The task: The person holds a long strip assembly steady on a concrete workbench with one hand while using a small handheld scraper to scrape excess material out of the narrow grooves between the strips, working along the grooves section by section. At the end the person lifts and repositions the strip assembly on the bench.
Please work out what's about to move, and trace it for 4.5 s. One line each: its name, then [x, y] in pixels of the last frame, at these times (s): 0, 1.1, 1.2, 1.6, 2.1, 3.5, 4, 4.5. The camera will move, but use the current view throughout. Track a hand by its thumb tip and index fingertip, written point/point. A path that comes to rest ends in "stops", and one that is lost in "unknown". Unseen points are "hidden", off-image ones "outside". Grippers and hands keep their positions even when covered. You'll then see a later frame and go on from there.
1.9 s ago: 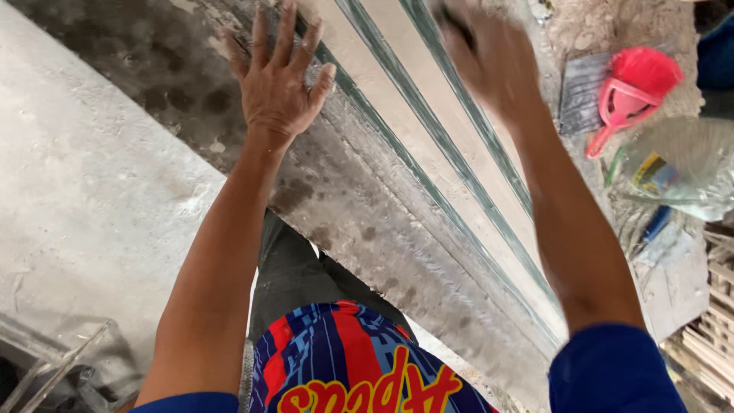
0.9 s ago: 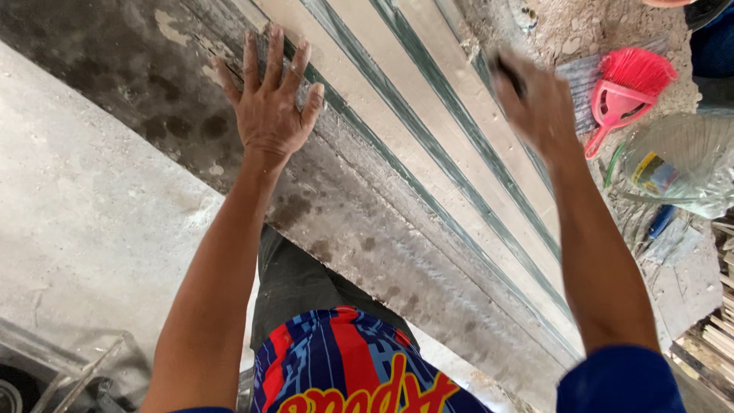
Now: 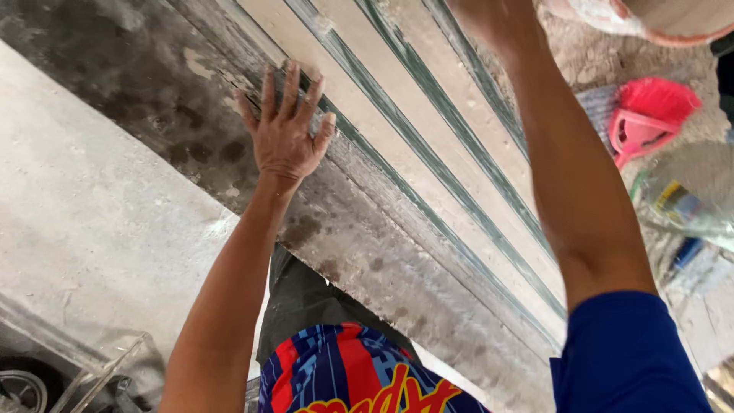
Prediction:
small black-handled scraper: hidden [518, 102] [524, 136] [459, 31] hidden outside outside hidden

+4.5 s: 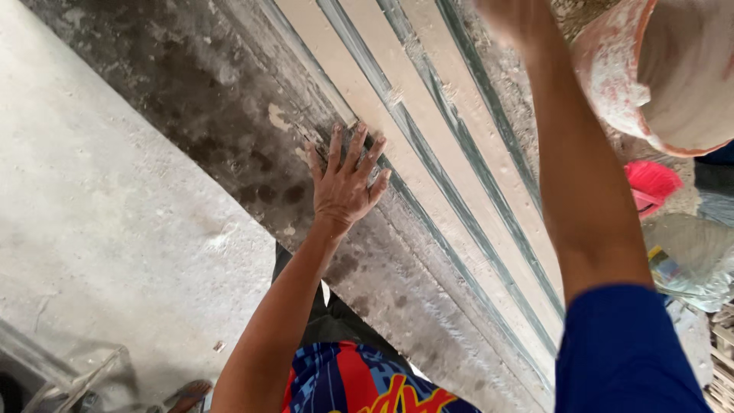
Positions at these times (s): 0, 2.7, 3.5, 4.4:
right hand: [477, 15]/outside [428, 31]/[435, 30] outside [419, 14]/outside

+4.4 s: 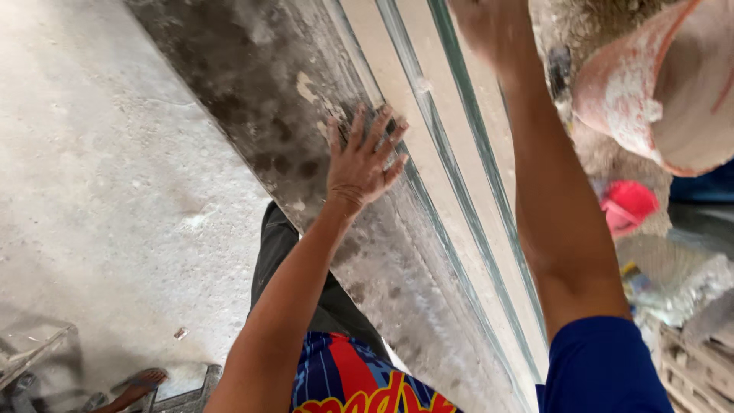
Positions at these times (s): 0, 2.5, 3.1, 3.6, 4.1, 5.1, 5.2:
small black-handled scraper: hidden hidden [396, 36] [418, 155] [352, 15] [410, 161] [404, 140]
left hand: [404, 157]/[405, 122] [399, 145]/[377, 100] [399, 172]/[384, 130] [277, 23]/outside outside outside outside
right hand: [458, 8]/outside [400, 27]/[410, 37] [389, 38]/[404, 23] [408, 152]/[421, 134] [352, 32]/[365, 13] [404, 162]/[413, 137] [401, 151]/[411, 131]

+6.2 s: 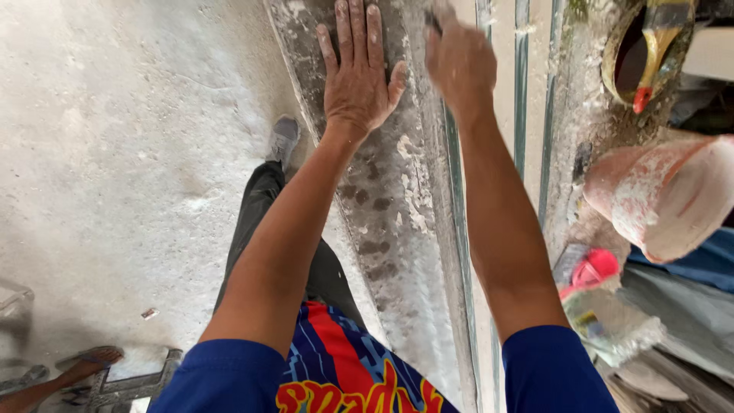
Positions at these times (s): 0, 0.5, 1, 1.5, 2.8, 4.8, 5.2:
small black-handled scraper: [435, 24] [446, 72] [453, 111] [439, 42] [496, 18] [470, 131] [464, 69]
left hand: [401, 59]/[370, 10] [404, 60]/[372, 11] [399, 60]/[369, 12] [397, 70]/[365, 22] [393, 93]/[361, 51] outside outside
right hand: [434, 33]/[447, 34] [447, 87]/[449, 72] [451, 114]/[461, 92] [436, 57]/[449, 45] [487, 28]/[500, 7] [465, 137]/[473, 122] [460, 77]/[466, 61]

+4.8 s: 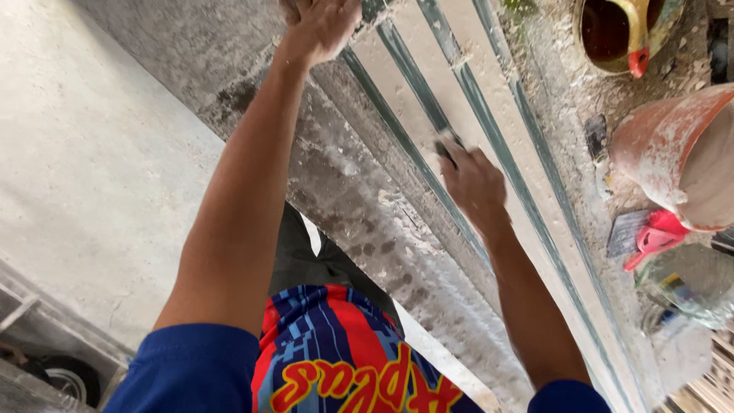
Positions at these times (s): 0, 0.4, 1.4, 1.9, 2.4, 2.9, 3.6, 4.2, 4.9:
small black-handled scraper: [446, 150] [420, 94] [400, 106] [396, 115] [466, 182] [429, 67] [408, 55] [415, 61] [412, 43]
left hand: outside [352, 10]/outside [338, 33]/outside [344, 44]/outside [361, 62]/outside [360, 60]/outside [362, 62]/outside [360, 67]/outside [358, 69]/outside
right hand: [442, 159]/[447, 140] [417, 105]/[422, 82] [392, 121]/[389, 92] [383, 124]/[392, 102] [461, 185]/[472, 167] [422, 80]/[429, 67] [403, 70]/[411, 53] [411, 78]/[421, 65] [406, 53]/[416, 36]

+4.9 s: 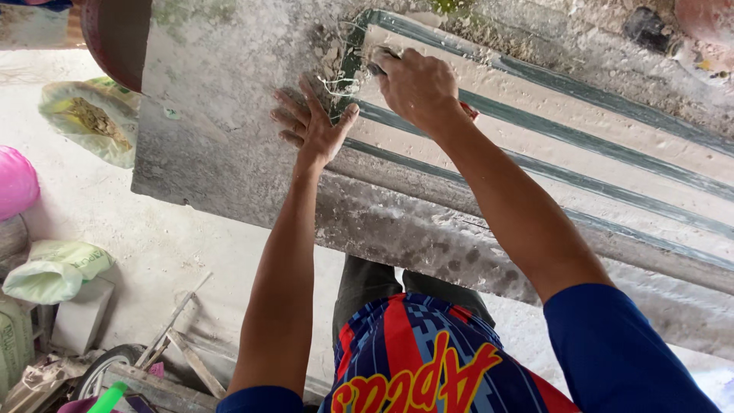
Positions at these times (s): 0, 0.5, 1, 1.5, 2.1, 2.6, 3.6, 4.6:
small black-handled scraper: [382, 63] [376, 70] [551, 91] [585, 84] [515, 25] [425, 13] [521, 40] [402, 3]
left hand: [358, 110]/[300, 79] [360, 110]/[302, 81] [361, 111]/[301, 82] [360, 104]/[298, 75] [362, 102]/[300, 71] [362, 98]/[299, 69] [366, 98]/[303, 69] [368, 97]/[308, 69]
right hand: [380, 75]/[383, 55] [373, 87]/[374, 65] [541, 102]/[540, 80] [568, 88]/[561, 67] [501, 38]/[498, 18] [431, 20]/[425, 8] [508, 46]/[503, 18] [406, 10]/[402, 6]

